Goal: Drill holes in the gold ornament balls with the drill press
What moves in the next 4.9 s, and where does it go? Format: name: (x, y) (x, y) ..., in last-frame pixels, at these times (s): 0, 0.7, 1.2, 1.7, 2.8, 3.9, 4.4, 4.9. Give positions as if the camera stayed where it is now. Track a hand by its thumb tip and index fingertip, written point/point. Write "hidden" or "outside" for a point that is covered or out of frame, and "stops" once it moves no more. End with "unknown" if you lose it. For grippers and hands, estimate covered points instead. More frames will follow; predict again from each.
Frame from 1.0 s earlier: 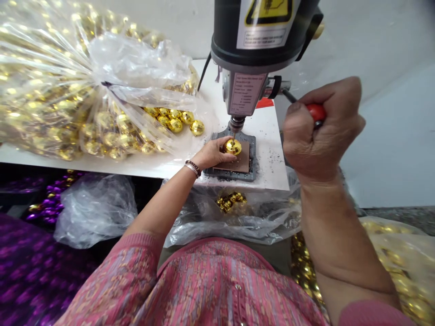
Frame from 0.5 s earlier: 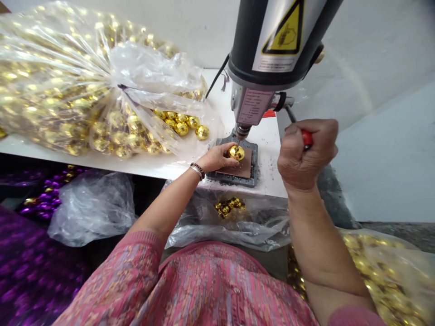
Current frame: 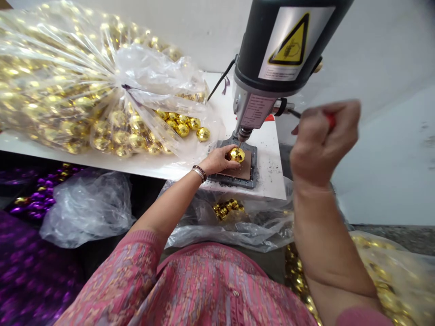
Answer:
drill press lever with red knob: (328, 120) (352, 88) (353, 88) hidden (337, 63) (304, 143) (349, 86) (350, 83)
gold ornament ball: (203, 134) (203, 134) (204, 133) (222, 151) (236, 155) (237, 156) (235, 157) hidden
left hand: (239, 166)/(240, 149) (213, 167)/(217, 159) (208, 137)/(203, 134) (227, 151)/(225, 149) (239, 165)/(237, 148) (239, 166)/(238, 149) (239, 167)/(236, 150) (200, 148)/(203, 144)
right hand: (309, 112)/(307, 122) (322, 77)/(330, 88) (318, 81)/(331, 89) unknown

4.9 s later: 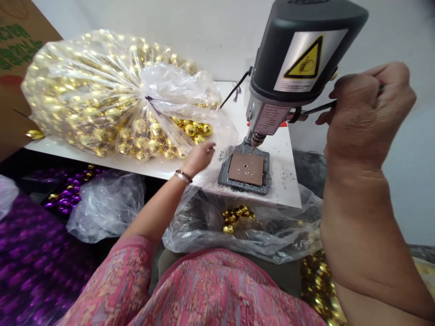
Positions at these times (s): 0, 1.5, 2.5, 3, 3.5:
drill press lever with red knob: (370, 91) (367, 104) (377, 89) (362, 73) (350, 60)
gold ornament ball: hidden hidden (233, 156) (243, 156) (248, 162)
left hand: (213, 153)/(216, 148) (110, 145)/(110, 138) (237, 159)/(236, 156) (249, 160)/(243, 155) (250, 171)/(247, 153)
right hand: (352, 78)/(349, 91) (341, 96)/(338, 105) (350, 75)/(353, 92) unknown

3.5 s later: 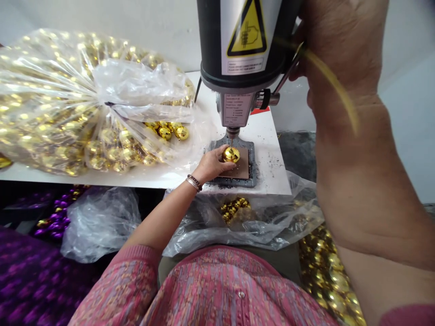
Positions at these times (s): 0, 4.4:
drill press lever with red knob: (311, 25) (314, 36)

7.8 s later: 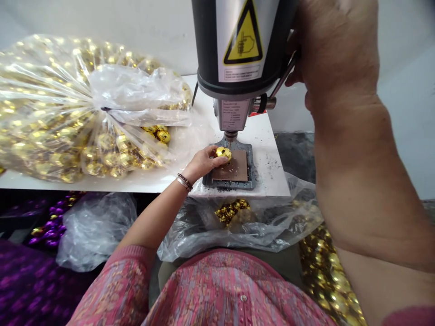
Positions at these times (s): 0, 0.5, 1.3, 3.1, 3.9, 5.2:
drill press lever with red knob: (306, 38) (302, 79) (296, 137) (306, 33) (315, 29) (315, 29)
clear plastic bag with a few gold balls: (234, 221) (234, 221) (234, 221) (234, 215) (236, 225) (229, 232)
left hand: (229, 159)/(225, 153) (232, 167)/(229, 152) (232, 167)/(229, 150) (233, 250)/(234, 234) (212, 268)/(227, 245) (210, 262)/(214, 260)

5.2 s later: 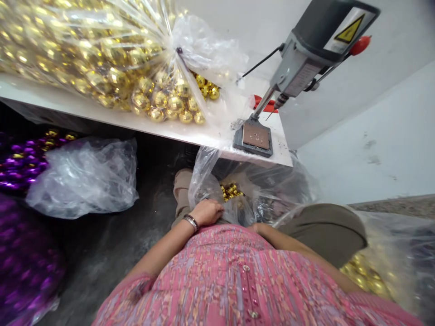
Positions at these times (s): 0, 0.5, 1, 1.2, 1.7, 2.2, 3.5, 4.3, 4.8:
clear plastic bag with a few gold balls: (238, 192) (238, 186) (235, 182) (233, 182) (235, 183) (236, 183) (228, 184) stops
left hand: (220, 213)/(221, 214) (218, 211)/(221, 210) (216, 209)/(220, 207) (216, 209)/(220, 207) (216, 209)/(218, 208) (218, 205)/(219, 207) (214, 102)/(212, 99) (255, 121)/(252, 119) (250, 120)/(249, 123)

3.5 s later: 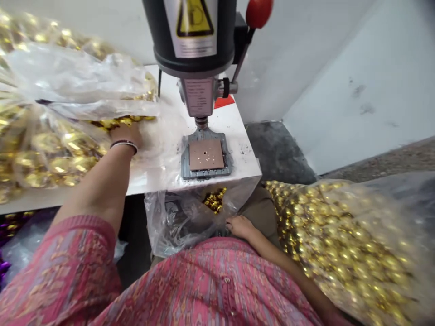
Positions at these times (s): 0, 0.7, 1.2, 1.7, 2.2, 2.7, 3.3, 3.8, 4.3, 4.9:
drill press lever with red knob: (259, 11) (259, 11) (259, 11) (259, 11) (259, 11) (259, 11) (259, 11) (255, 4) (261, 95) (253, 121)
gold ornament ball: hidden (189, 150) (190, 151) (198, 145) (204, 148) stops
left hand: (145, 132)/(142, 128) (190, 150)/(189, 146) (188, 146)/(191, 147) (205, 151)/(201, 142) (206, 158)/(204, 140) (211, 159)/(204, 140) stops
right hand: (224, 229)/(227, 223) (220, 230)/(222, 223) (223, 230)/(225, 224) (223, 229)/(225, 222) (222, 228)/(225, 223) (219, 152)/(216, 150) (217, 133)/(220, 131) outside/(248, 18) (243, 80)/(252, 94) (243, 114)/(243, 116)

